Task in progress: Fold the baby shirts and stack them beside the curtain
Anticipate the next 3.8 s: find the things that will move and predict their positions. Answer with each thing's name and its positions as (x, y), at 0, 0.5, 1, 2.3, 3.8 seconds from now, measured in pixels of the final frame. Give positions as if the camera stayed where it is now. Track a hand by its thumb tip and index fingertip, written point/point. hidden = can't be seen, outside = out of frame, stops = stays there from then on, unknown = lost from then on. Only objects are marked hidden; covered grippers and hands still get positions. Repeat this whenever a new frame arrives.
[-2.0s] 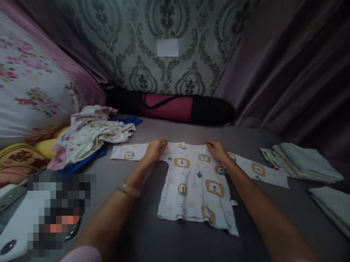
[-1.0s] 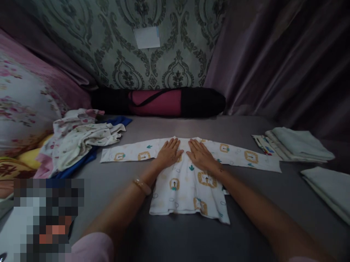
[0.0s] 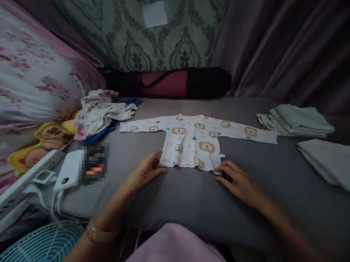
left hand: (164, 168)/(163, 153) (158, 164)/(165, 164) (156, 160)/(156, 165) unknown
right hand: (218, 178)/(214, 173) (227, 175)/(212, 170) (229, 172)/(223, 175) (219, 133)/(218, 135) (200, 136)/(203, 130)

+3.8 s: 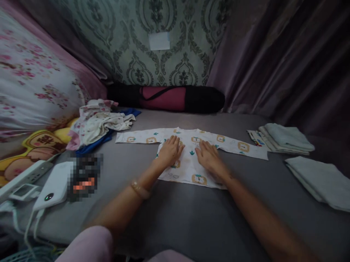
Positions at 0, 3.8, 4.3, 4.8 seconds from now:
left hand: (184, 151)/(180, 143) (212, 150)/(212, 137) (203, 138)/(204, 132) unknown
right hand: (196, 151)/(199, 145) (225, 117)/(224, 112) (223, 120)/(221, 113) (198, 120)/(193, 121)

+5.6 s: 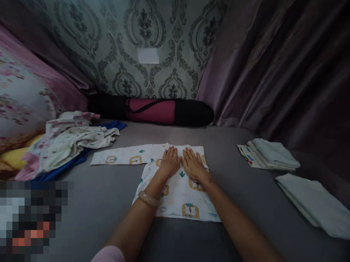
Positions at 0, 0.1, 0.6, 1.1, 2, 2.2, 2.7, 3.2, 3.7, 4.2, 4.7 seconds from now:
left hand: (181, 157)/(176, 149) (180, 156)/(174, 149) (180, 157)/(165, 147) (155, 155)/(157, 150) (100, 159)/(89, 162) (100, 159)/(93, 162) (97, 156)/(91, 155) (98, 156)/(97, 156) (93, 154)/(94, 154) (91, 151)/(93, 152) unknown
right hand: (183, 159)/(184, 151) (185, 159)/(187, 150) (191, 157)/(201, 150) (192, 157)/(201, 150) (192, 156)/(201, 150) (192, 156)/(201, 150) (192, 155)/(199, 151) (164, 152)/(167, 144) (141, 153)/(148, 145) unknown

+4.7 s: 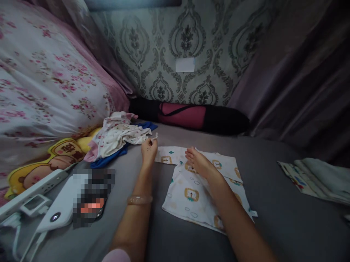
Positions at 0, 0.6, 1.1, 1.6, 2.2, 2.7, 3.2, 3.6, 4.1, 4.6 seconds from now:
right hand: (192, 147)/(187, 148) (203, 154)/(195, 158) (208, 158)/(207, 157) (227, 154)/(226, 153) (232, 165)/(236, 160) (238, 172)/(235, 166) (200, 163)/(200, 154) (207, 165)/(210, 157) (223, 165)/(230, 161) unknown

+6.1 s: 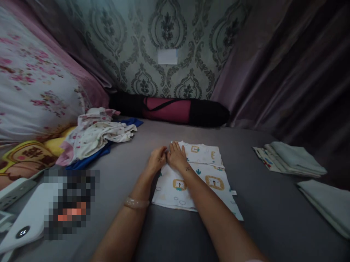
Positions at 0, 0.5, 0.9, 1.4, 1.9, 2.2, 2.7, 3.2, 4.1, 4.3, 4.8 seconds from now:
white lion-print baby shirt: (194, 175) (193, 174) (193, 174) (193, 174) (193, 174) (195, 175) (195, 176) (197, 175) (199, 158) (198, 156) (195, 154)
left hand: (164, 152)/(168, 149) (176, 160)/(178, 153) (177, 161)/(177, 153) (165, 176)/(161, 166) (162, 198)/(154, 200) (162, 198)/(163, 183) (159, 200)/(164, 196) (161, 195)/(162, 193) (167, 146)/(167, 141) (169, 143)/(167, 141) (172, 140)/(170, 141)
right hand: (168, 151)/(171, 144) (192, 160)/(195, 151) (213, 164)/(214, 155) (235, 187)/(231, 184) (234, 209)/(230, 196) (240, 225)/(228, 208) (237, 215)/(232, 211) (244, 214)/(237, 211) (236, 155)/(234, 152) (232, 151)/(231, 149) (224, 146)/(222, 146)

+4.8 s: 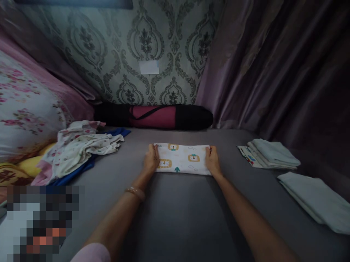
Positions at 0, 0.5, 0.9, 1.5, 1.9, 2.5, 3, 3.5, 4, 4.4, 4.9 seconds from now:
left hand: (157, 147)/(156, 148) (159, 148)/(157, 152) (157, 146)/(156, 149) (157, 148)/(155, 151) (168, 150)/(168, 147) (174, 158)/(172, 150) (173, 157)/(166, 150) (170, 159)/(164, 151) (156, 162)/(156, 156) stops
right hand: (208, 148)/(207, 148) (206, 150)/(205, 152) (209, 148)/(208, 150) (207, 151)/(207, 155) (195, 150)/(194, 146) (177, 159)/(177, 150) (188, 158)/(192, 150) (202, 160)/(205, 153) (206, 158)/(208, 152) (193, 157)/(197, 150) (191, 155)/(195, 150)

